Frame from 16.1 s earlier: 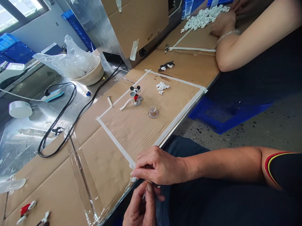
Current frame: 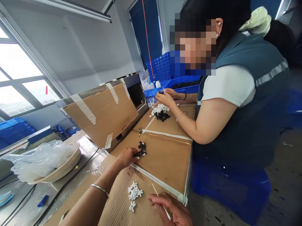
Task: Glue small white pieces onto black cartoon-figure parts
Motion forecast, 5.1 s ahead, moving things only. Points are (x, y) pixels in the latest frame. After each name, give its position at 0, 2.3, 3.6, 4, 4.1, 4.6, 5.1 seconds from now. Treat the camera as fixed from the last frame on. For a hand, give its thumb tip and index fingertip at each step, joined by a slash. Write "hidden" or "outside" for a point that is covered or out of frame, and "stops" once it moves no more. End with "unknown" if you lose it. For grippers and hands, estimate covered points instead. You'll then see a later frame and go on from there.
wooden cotton swab: (161, 202) (152, 213) outside hidden hidden hidden outside
black cartoon-figure body part: (138, 154) hidden outside stops
right hand: (157, 203)/(151, 200) (148, 216)/(140, 206) outside unknown

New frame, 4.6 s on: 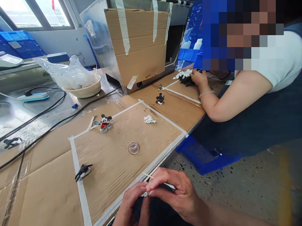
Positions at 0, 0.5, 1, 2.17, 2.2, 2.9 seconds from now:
wooden cotton swab: (159, 181) (160, 159) (142, 140) (139, 140) (139, 141) (137, 147)
small white glove piece: (145, 194) (134, 182) (130, 170) (131, 168) (131, 168) (132, 163)
right hand: (150, 190)/(149, 192) (159, 160)/(151, 160) (140, 138)/(140, 139) (136, 139)/(138, 140) (136, 139)/(139, 140) (134, 145)/(138, 146)

